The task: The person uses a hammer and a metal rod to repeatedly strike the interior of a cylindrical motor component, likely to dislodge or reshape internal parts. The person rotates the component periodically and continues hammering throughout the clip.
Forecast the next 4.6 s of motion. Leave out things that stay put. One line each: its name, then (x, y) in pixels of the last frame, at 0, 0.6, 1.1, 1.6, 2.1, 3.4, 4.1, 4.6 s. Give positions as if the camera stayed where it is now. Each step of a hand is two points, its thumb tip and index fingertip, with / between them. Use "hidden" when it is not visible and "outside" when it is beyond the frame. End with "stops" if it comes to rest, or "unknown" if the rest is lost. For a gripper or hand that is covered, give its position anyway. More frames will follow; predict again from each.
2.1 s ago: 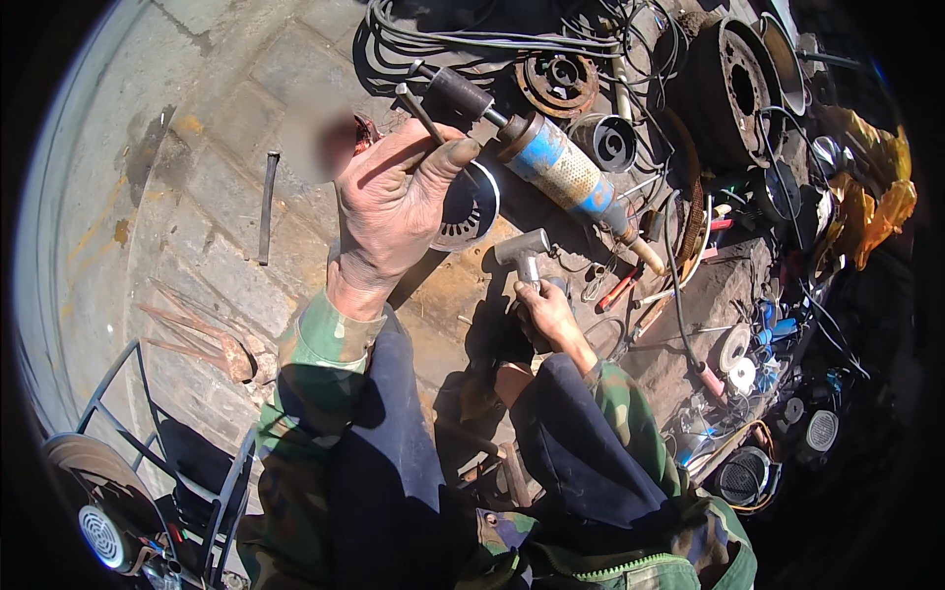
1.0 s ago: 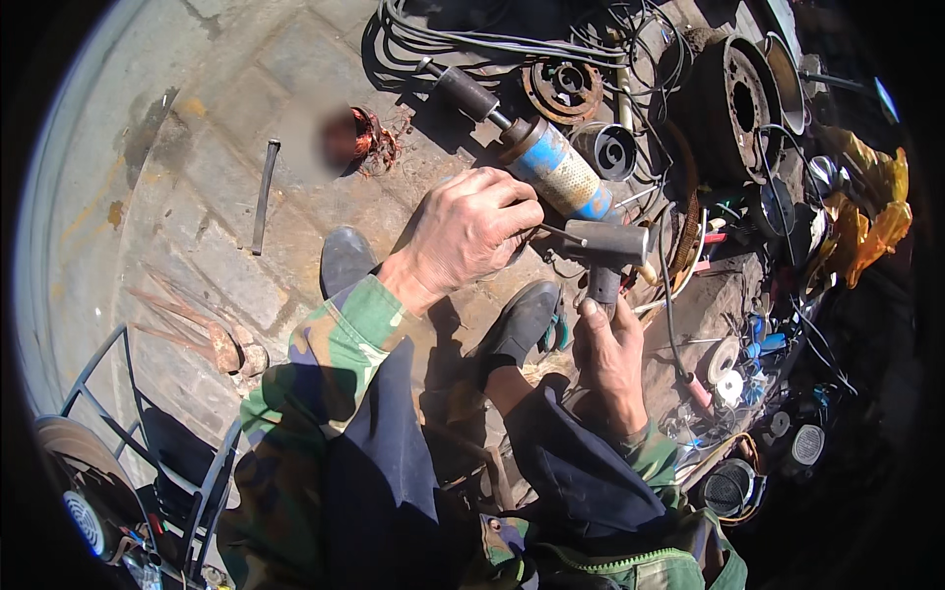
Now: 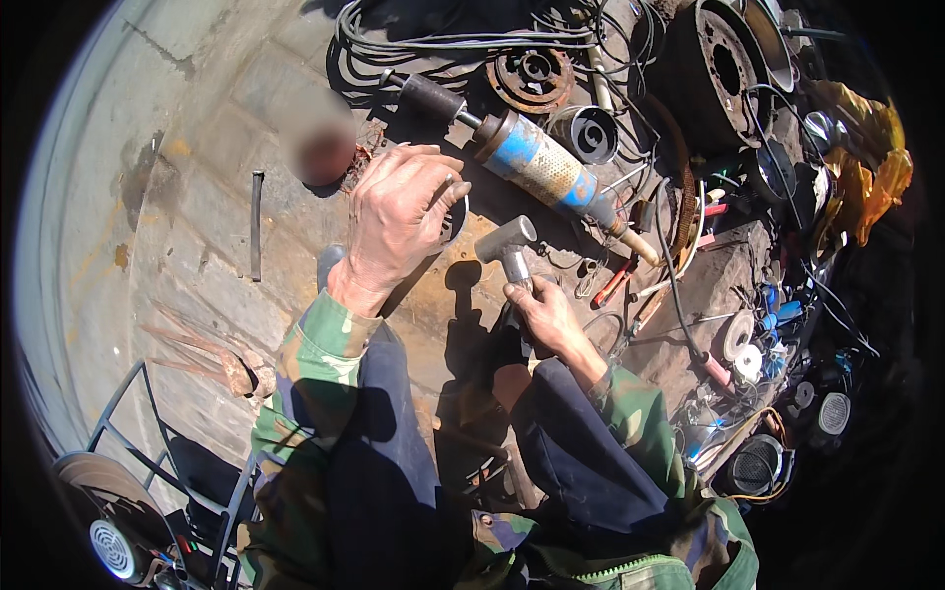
steel-headed hammer: (506, 240) (502, 258) (501, 262) (503, 260) (505, 257) (711, 246) (501, 265) hidden
thin metal rod: (450, 187) (435, 167) (380, 135) (383, 136) (450, 170) (502, 220) (442, 161) (444, 174)
left hand: (454, 189)/(451, 181) (473, 171)/(458, 163) (376, 113)/(384, 117) (395, 123)/(396, 122) (467, 174)/(459, 166) (505, 219)/(505, 208) (451, 161)/(440, 157) (453, 174)/(442, 163)
right hand: (507, 287)/(518, 299) (499, 291)/(515, 295) (496, 296)/(519, 284) (496, 297)/(520, 286) (509, 283)/(513, 298) (640, 313)/(649, 277) (489, 306)/(520, 283) (428, 255)/(460, 160)

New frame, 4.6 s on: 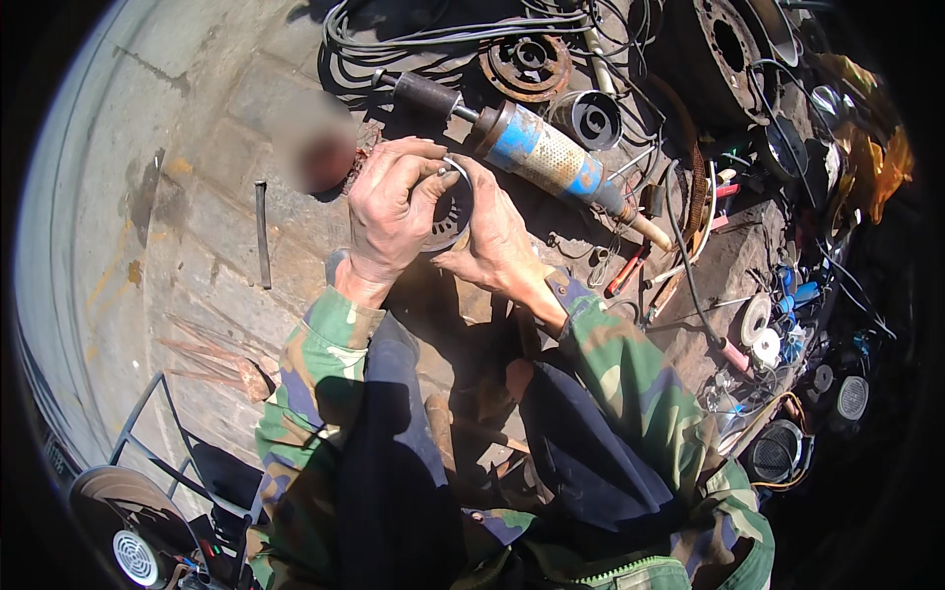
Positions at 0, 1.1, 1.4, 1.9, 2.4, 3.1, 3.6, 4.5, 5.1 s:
steel-headed hammer: hidden hidden hidden (515, 256) (609, 219) (744, 280) (586, 224) (562, 236) (534, 166)
thin metal rod: (440, 173) (376, 144) (419, 169) (469, 181) (531, 201) (535, 203) (529, 209) (517, 212) (509, 215)
cylindrical motor stator housing: (446, 209) (433, 208) (447, 212) (495, 232) (495, 232) (495, 232) (495, 232) (495, 232) (492, 241)
left hand: (449, 172)/(437, 162) (400, 138)/(375, 130) (446, 167)/(425, 154) (473, 186)/(470, 178) (504, 209)/(511, 189) (509, 210)/(514, 192) (508, 210)/(513, 196) (513, 215)/(521, 203) (494, 210)/(514, 195)
right hand: (434, 254)/(458, 157) (426, 253)/(460, 155) (427, 250)/(463, 156) (513, 269)/(543, 249) (599, 283)/(605, 275) (663, 326)/(694, 262) (603, 305)/(613, 268) (599, 305)/(601, 257) (510, 231)/(525, 228)

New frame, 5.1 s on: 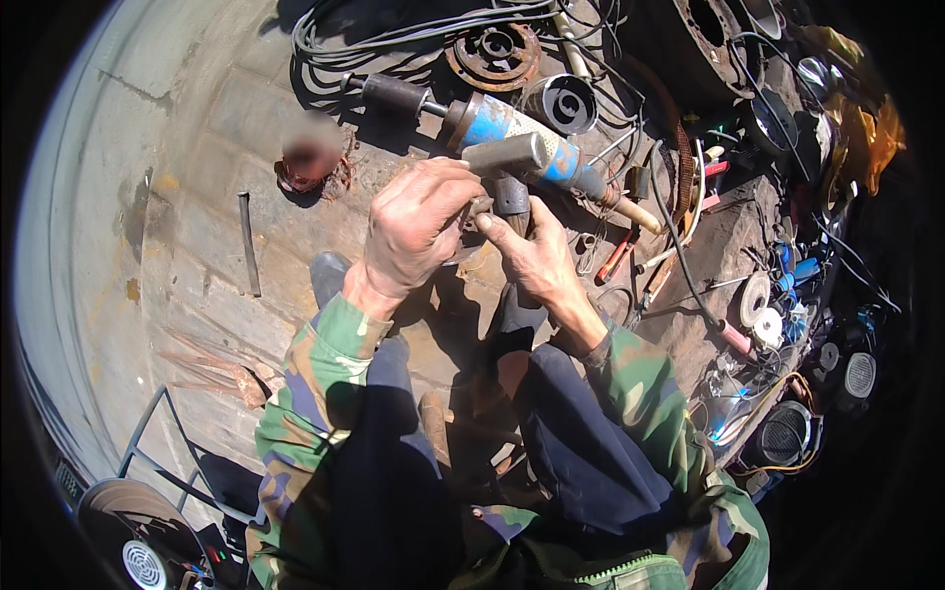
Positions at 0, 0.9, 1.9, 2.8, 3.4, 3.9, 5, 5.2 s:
steel-headed hammer: (505, 155) (493, 152) (505, 151) (572, 192) (775, 258) (581, 163) (489, 150) (491, 149)
thin metal rod: (475, 205) (407, 179) (468, 200) (483, 189) (489, 197) (478, 200) (392, 178) (395, 205)
cylindrical motor stator housing: (465, 233) (438, 218) (457, 223) (466, 229) (466, 229) (466, 229) (441, 219) (444, 218)
left hand: (462, 202)/(478, 184) (411, 167)/(393, 148) (476, 198)/(470, 184) (477, 203)/(479, 186) (481, 205)/(483, 186) (476, 201)/(480, 185) (412, 162)/(411, 154) (451, 195)/(442, 182)
right hand: (483, 222)/(502, 218) (472, 218)/(485, 214) (487, 214)/(506, 217) (597, 279)/(596, 232) (623, 299)/(634, 235) (548, 238)/(565, 205) (477, 213)/(487, 209) (476, 212)/(487, 206)

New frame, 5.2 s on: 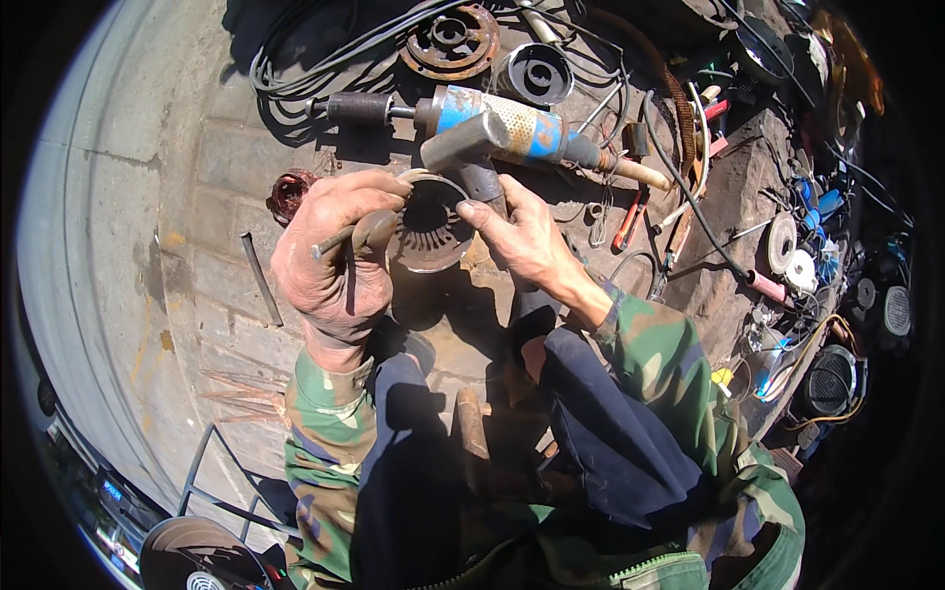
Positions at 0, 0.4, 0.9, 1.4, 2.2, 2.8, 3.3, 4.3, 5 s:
steel-headed hammer: (464, 140) (467, 138) (654, 274) (522, 195) (499, 142) (472, 133) (472, 131) (580, 129) (521, 195)
thin metal rod: (347, 233) (421, 216) (449, 202) (437, 197) (447, 207) (355, 181) (346, 208) (447, 207) (440, 202)
cylindrical motor stator housing: (428, 221) (440, 227) (451, 227) (451, 227) (451, 227) (436, 222) (434, 220) (427, 228) (427, 228)
left hand: (399, 210)/(391, 197) (436, 198)/(431, 191) (456, 206)/(449, 188) (458, 202)/(446, 181) (457, 199)/(453, 186) (409, 176)/(391, 174) (346, 183)/(352, 186) (453, 198)/(448, 188) (457, 205)/(448, 184)
right hand: (461, 208)/(475, 198) (463, 208)/(478, 197) (565, 299)/(573, 235) (559, 273)/(568, 228) (501, 221)/(523, 195) (467, 207)/(484, 194) (467, 204)/(481, 185) (566, 224)/(565, 191) (545, 271)/(544, 217)

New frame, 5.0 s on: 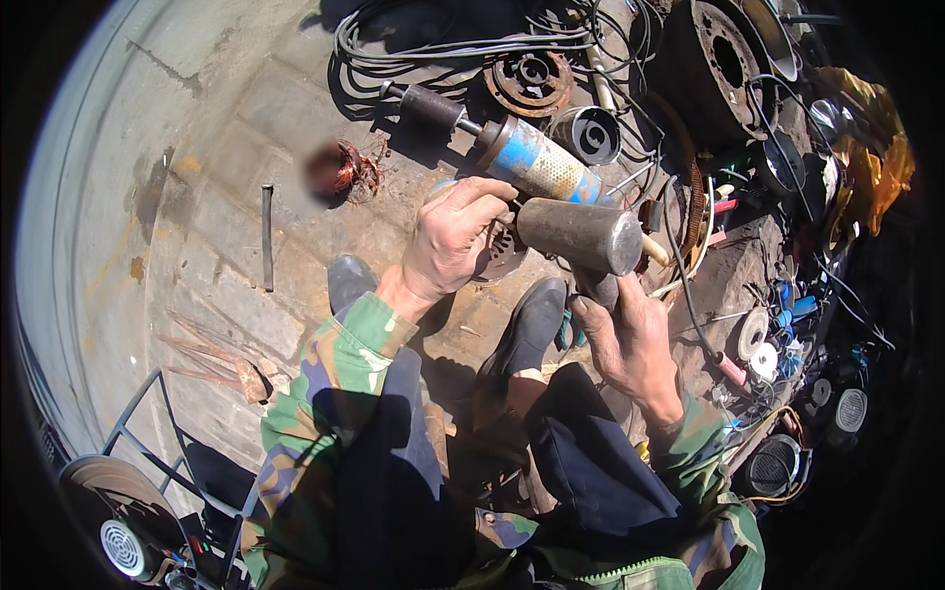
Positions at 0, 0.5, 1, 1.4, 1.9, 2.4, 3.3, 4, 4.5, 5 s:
steel-headed hammer: (579, 236) (607, 299) (604, 323) stops
thin metal rod: (505, 220) (525, 217) (614, 244) (373, 155) hidden hidden (406, 229) stops
cylindrical motor stator housing: (498, 246) (498, 246) (498, 246) (494, 233) (468, 259) (471, 257) (470, 292) (482, 239) (483, 236) (481, 244)
left hand: (506, 228)/(507, 207) (516, 209)/(517, 205) (488, 233)/(481, 187) (371, 164)/(363, 170) (413, 223)/(388, 218) (421, 204)/(450, 216) (458, 284)/(457, 274) (486, 295)/(446, 212) stops
right hand: (575, 305)/(588, 260) (597, 319)/(593, 335) (490, 286)/(537, 198) (461, 286)/(489, 191) (457, 332)/(480, 274) (459, 317)/(477, 235) (451, 295)/(450, 275) (468, 296)/(488, 209) stops

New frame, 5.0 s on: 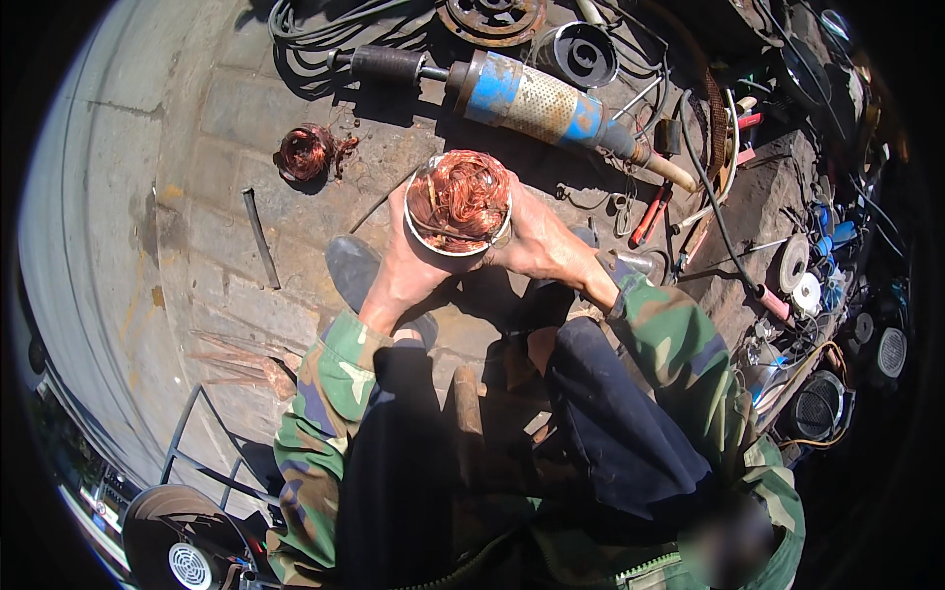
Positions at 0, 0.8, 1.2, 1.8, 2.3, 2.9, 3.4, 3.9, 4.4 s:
thin metal rod: (375, 208) (375, 208) (375, 208) (375, 208) (375, 208) (375, 208) (375, 208) (372, 178) (267, 168)
cylindrical motor stator housing: (459, 206) (455, 203) (450, 229) (491, 244) (483, 232) (428, 198) (413, 201) (409, 193) (425, 189)
left hand: (487, 256)/(429, 176) (485, 251)/(434, 173) (461, 221)/(446, 192) (442, 176)/(463, 186) (423, 179)/(446, 183) (400, 177)/(429, 182) (387, 197)/(369, 189) (379, 198)/(376, 188) (265, 170)/(283, 173)
right hand: (469, 259)/(474, 164) (470, 257)/(472, 158) (462, 249)/(469, 191) (490, 163)/(465, 190) (534, 232)/(522, 165) (450, 252)/(472, 139) (470, 266)/(502, 156) (465, 263)/(495, 152) (464, 268)/(494, 159)

